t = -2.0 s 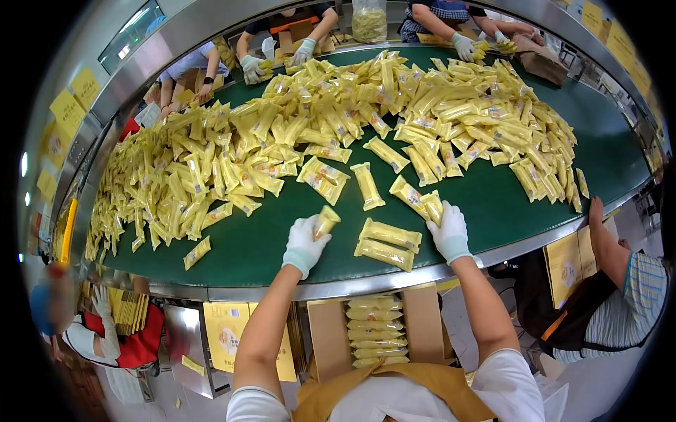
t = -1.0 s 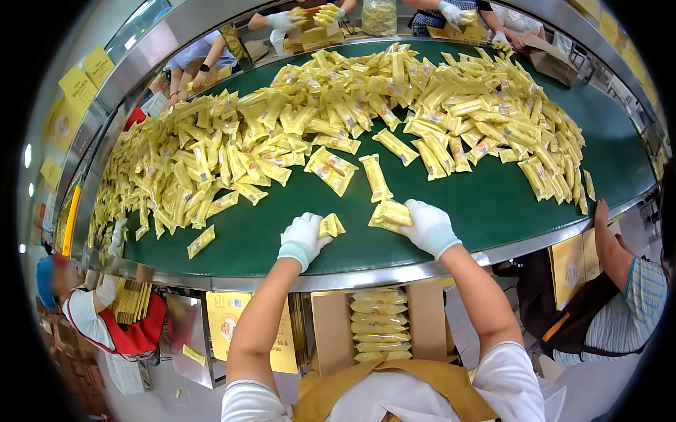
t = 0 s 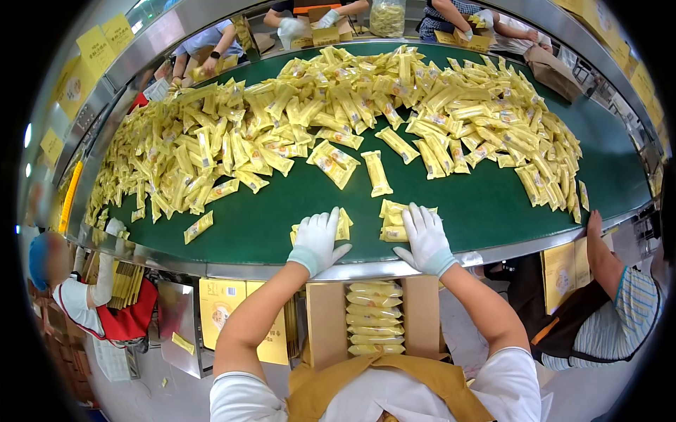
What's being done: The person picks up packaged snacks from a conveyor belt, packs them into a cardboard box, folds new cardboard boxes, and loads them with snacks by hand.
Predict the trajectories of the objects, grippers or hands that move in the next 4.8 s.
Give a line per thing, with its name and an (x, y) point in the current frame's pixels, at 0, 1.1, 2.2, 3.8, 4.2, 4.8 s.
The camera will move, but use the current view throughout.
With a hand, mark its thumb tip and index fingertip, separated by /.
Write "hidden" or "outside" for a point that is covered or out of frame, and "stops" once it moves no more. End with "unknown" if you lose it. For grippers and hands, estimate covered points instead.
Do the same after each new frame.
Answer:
yellow cardboard box: (374, 320) (374, 320) (377, 329) hidden outside outside
bunch of yellow snack packets: (325, 227) (361, 294) (381, 313) hidden hidden hidden
bunch of yellow snack packets: (402, 223) (369, 351) (387, 362) hidden hidden hidden
left hand: (345, 244)/(334, 213) (361, 319)/(348, 267) (377, 383)/(394, 355) outside (319, 298)/(325, 282) (305, 273)/(293, 260)
right hand: (399, 247)/(408, 208) (378, 364)/(363, 336) (396, 303)/(403, 294) outside (439, 202)/(434, 193) (430, 281)/(436, 278)

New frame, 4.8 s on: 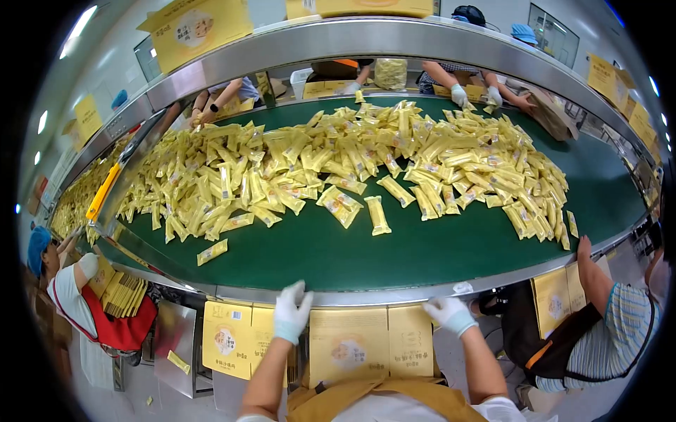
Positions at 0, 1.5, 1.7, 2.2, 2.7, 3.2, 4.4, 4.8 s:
yellow cardboard box: (371, 344) (371, 344) (371, 344) (371, 344) (371, 344) (366, 344) (400, 346) (358, 346)
heap of yellow snack packets: (346, 156) (337, 184) (341, 195) (348, 212) (348, 220) stops
left hand: (313, 295)/(302, 284) (317, 166)/(312, 154) (320, 179)/(315, 163) (320, 212)/(322, 183) (349, 301)/(344, 292) (321, 336)/(294, 322) (330, 403)/(346, 392) (355, 370)/(332, 366)
right hand: (423, 306)/(429, 306) (352, 164)/(359, 158) (359, 177)/(370, 168) (378, 209)/(390, 191) (390, 293)/(395, 286) (417, 320)/(434, 312) (431, 335)/(438, 316) (390, 362)/(400, 347)

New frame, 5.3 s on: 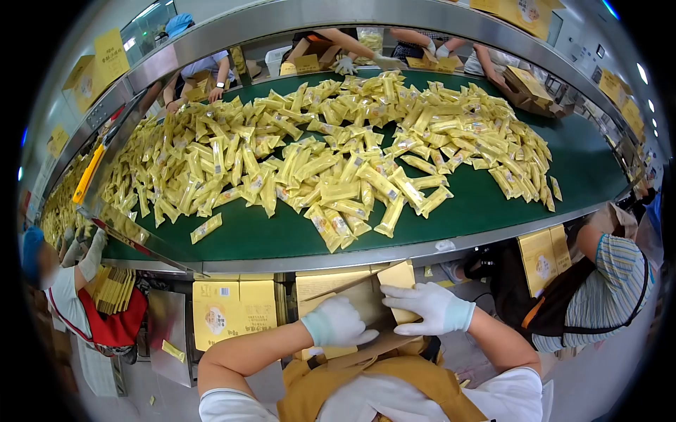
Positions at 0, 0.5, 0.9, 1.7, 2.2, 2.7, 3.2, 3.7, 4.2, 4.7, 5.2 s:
yellow cardboard box: (364, 311) (361, 302) (357, 300) (382, 304) (361, 312) (352, 309) (351, 314) (336, 319) stops
bunch of yellow snack packets: hidden hidden hidden hidden hidden hidden hidden hidden hidden (282, 222) (308, 236)
left hand: (369, 334)/(343, 332) (353, 294)/(354, 268) (372, 337)/(380, 289) (324, 298)/(350, 296) (317, 297)/(337, 295) (314, 291)/(308, 286) (305, 301)/(302, 288) (342, 236)/(336, 197) (320, 229)/(320, 199) (291, 244)/(286, 228) (306, 248)/(310, 228)
right hand: (399, 334)/(389, 302) (396, 325)/(396, 293) (380, 306)/(402, 260) (415, 304)/(420, 291) (378, 323)/(388, 306) (365, 315)/(374, 306) (383, 312)/(387, 300) (346, 226)/(360, 191) (346, 211)/(351, 193) (373, 230)/(376, 213) (385, 220)/(391, 202)

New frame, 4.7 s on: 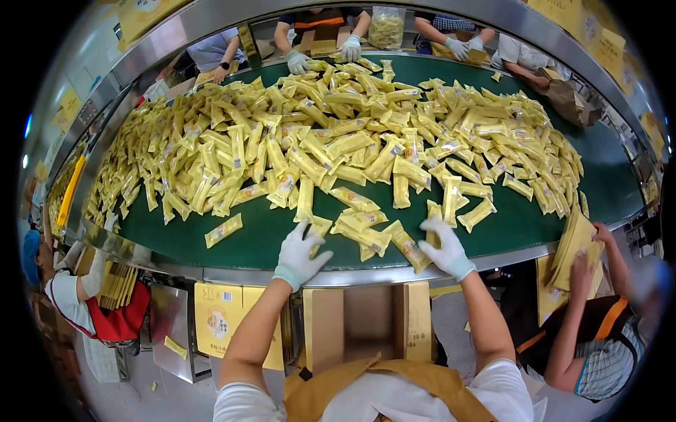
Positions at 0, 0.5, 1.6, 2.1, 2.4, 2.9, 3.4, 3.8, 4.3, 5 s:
bunch of yellow snack packets: (316, 231) (351, 255) (301, 185) (306, 224) (306, 232) (262, 241) (234, 240) (264, 244) (259, 257) (337, 309)
bunch of yellow snack packets: (434, 222) (431, 222) (336, 228) (383, 239) (385, 242) (340, 215) (353, 244) (372, 242) (347, 319) hidden
left hand: (326, 257)/(321, 238) (348, 268)/(354, 246) (313, 189)/(292, 183) (305, 237)/(302, 212) (314, 250)/(296, 209) (271, 265)/(251, 231) (238, 262)/(226, 229) (271, 263)/(254, 233) (272, 289)/(238, 225) (344, 316)/(357, 294)
right hand: (420, 247)/(424, 228) (433, 237)/(441, 217) (354, 239)/(351, 229) (391, 252)/(390, 227) (385, 264)/(398, 224) (338, 234)/(353, 208) (361, 268)/(362, 233) (373, 265)/(379, 231) (360, 337)/(352, 308) (339, 357)/(327, 337)

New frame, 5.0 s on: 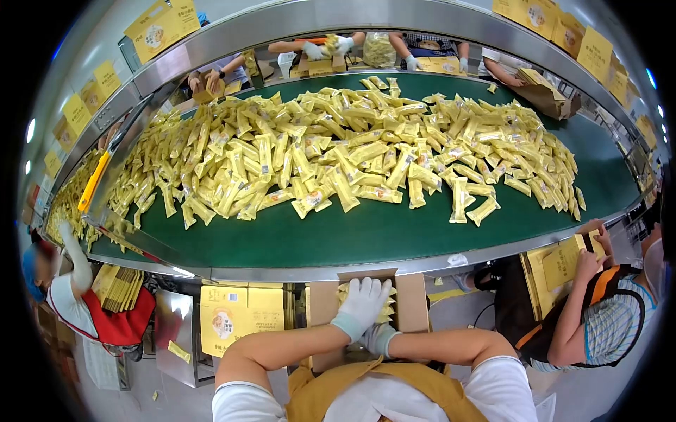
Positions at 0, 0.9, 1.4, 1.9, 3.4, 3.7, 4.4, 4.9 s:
bunch of yellow snack packets: (368, 298) (345, 296) stops
bunch of yellow snack packets: hidden hidden hidden hidden (301, 203) (290, 224) (291, 251) (327, 260)
bunch of yellow snack packets: hidden hidden hidden hidden (374, 188) (385, 215) (401, 209) (398, 224)
left hand: (374, 303)/(386, 281) (345, 199)/(329, 178) (346, 203)/(341, 178) (322, 252)/(323, 216) (309, 225)/(299, 210) (277, 235)/(279, 220) (293, 274)/(280, 234) (308, 275)/(324, 245)
right hand: (365, 351)/(352, 333) (378, 204)/(382, 186) (363, 186)/(368, 170) (377, 246)/(378, 221) (372, 199)/(378, 192) (391, 220)/(393, 214) (390, 224)/(413, 202) (393, 244)/(403, 212)

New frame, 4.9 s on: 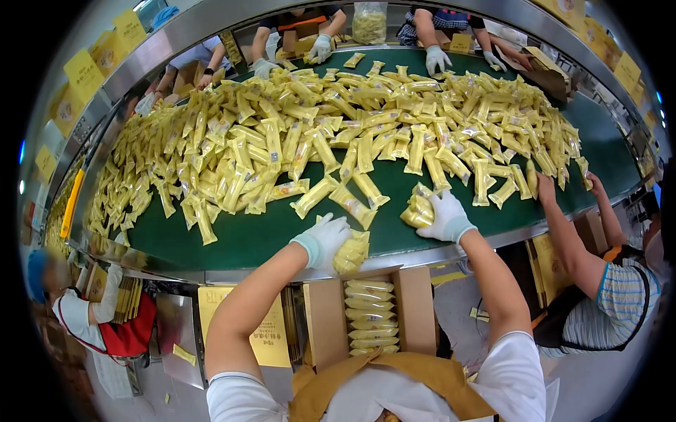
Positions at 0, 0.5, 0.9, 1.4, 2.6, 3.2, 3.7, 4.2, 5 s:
bunch of yellow snack packets: (349, 251) (329, 240) (291, 269) (367, 296) (352, 298) stops
bunch of yellow snack packets: (421, 209) (413, 219) (360, 325) (356, 344) (358, 337) stops
bunch of yellow snack packets: hidden hidden hidden hidden (302, 199) (291, 225) (319, 236) (308, 229) (295, 240)
bunch of yellow snack packets: hidden hidden hidden hidden (369, 186) (388, 214) (360, 243) (397, 183) (377, 228)
left hand: (334, 272)/(348, 238) (337, 268)/(312, 218) (272, 288)/(303, 247) (370, 313)/(375, 279) (343, 219)/(342, 195) (279, 239)/(284, 217) (319, 253)/(310, 235) (309, 246)/(296, 230) (300, 253)/(289, 222)
right hand: (422, 232)/(429, 197) (405, 239)/(423, 193) (382, 342)/(355, 309) (365, 363)/(350, 336) (363, 201)/(371, 170) (391, 232)/(401, 219) (373, 249)/(372, 239) (409, 176)/(402, 172) (380, 250)/(373, 210)

